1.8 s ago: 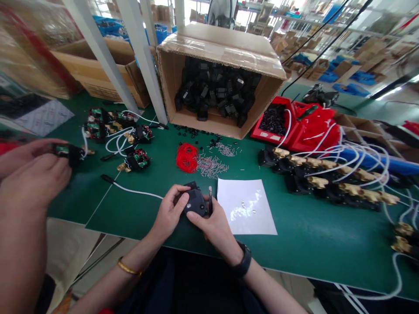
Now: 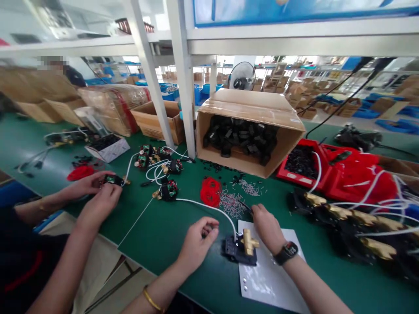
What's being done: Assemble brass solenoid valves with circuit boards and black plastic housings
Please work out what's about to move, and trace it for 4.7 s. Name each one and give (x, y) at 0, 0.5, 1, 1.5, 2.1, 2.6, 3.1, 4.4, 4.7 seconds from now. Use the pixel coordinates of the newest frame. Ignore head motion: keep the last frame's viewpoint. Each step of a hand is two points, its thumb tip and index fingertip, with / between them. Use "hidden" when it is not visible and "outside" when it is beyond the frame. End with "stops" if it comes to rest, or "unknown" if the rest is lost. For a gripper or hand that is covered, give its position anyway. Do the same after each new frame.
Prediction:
black-covered brass valve with white cable: (241, 249) (241, 249) (241, 249) (241, 249) (241, 250) (243, 253) (242, 254) (239, 262) (238, 260)
dark metal tweezers: (247, 208) (226, 229) (282, 237) (266, 236) (259, 246) (271, 216) (290, 275) hidden hidden
left hand: (219, 231)/(220, 226) (223, 218)/(229, 214) (221, 226)/(219, 230) (222, 229)/(223, 220) (234, 233)/(232, 234) (235, 238)/(237, 241) (233, 238)/(237, 243) (225, 246)/(234, 249) (205, 228)/(209, 220)
right hand: (254, 214)/(251, 217) (233, 228)/(226, 231) (269, 236)/(270, 239) (258, 239)/(255, 239) (258, 246)/(249, 242) (274, 224)/(271, 221) (276, 270)/(272, 268) (242, 278)/(248, 248) (238, 274)/(246, 248)

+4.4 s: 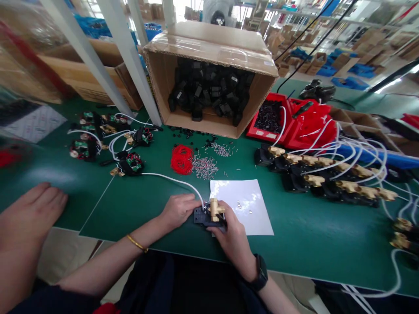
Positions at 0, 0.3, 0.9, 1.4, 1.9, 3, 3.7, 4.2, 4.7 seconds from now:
black-covered brass valve with white cable: (210, 215) (209, 214) (207, 214) (209, 215) (204, 212) (202, 212) (286, 181) (288, 184) (298, 187)
left hand: (196, 206)/(205, 206) (175, 195)/(178, 187) (160, 199)/(164, 188) (195, 200)/(196, 200) (179, 207)/(178, 199) (167, 185)/(174, 185) (279, 181)/(279, 168) (282, 192)/(291, 177) (284, 197)/(285, 178)
right hand: (213, 226)/(217, 203) (209, 224)/(216, 203) (206, 223)/(214, 203) (209, 227)/(216, 207) (204, 223)/(212, 204) (206, 228)/(215, 195) (281, 188)/(308, 181) (312, 193)/(322, 179) (329, 206)/(331, 193)

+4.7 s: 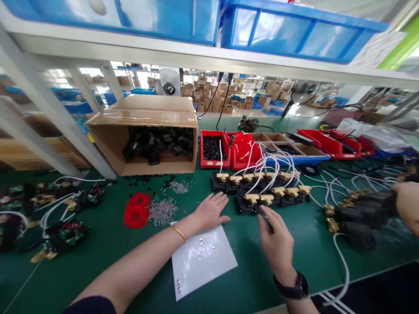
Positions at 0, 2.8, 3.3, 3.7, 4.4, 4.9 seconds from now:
dark metal tweezers: (266, 222) hidden (135, 267) (147, 187) (148, 257) (143, 268)
brass valve with exposed green circuit board: (68, 234) (141, 261) (137, 264) (137, 261) (146, 262) (144, 265)
left hand: (232, 218)/(231, 200) (145, 273)/(137, 244) (146, 274)/(137, 245) (141, 274)/(135, 247) (151, 273)/(141, 245) (150, 275)/(143, 248)

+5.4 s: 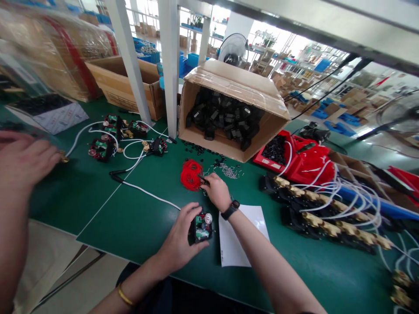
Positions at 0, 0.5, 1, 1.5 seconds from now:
dark metal tweezers: (204, 179) (253, 185) (254, 199) (245, 194)
brass valve with exposed green circuit board: (202, 227) (194, 220) (193, 219) (211, 221)
thin red sealing ring: hidden (230, 195) (240, 213) (241, 213)
left hand: (203, 241)/(201, 213) (195, 232)/(193, 220) (199, 230)/(194, 205) (214, 236)/(208, 201)
right hand: (204, 186)/(202, 184) (236, 193)/(237, 197) (250, 205)/(250, 206) (246, 200)/(245, 200)

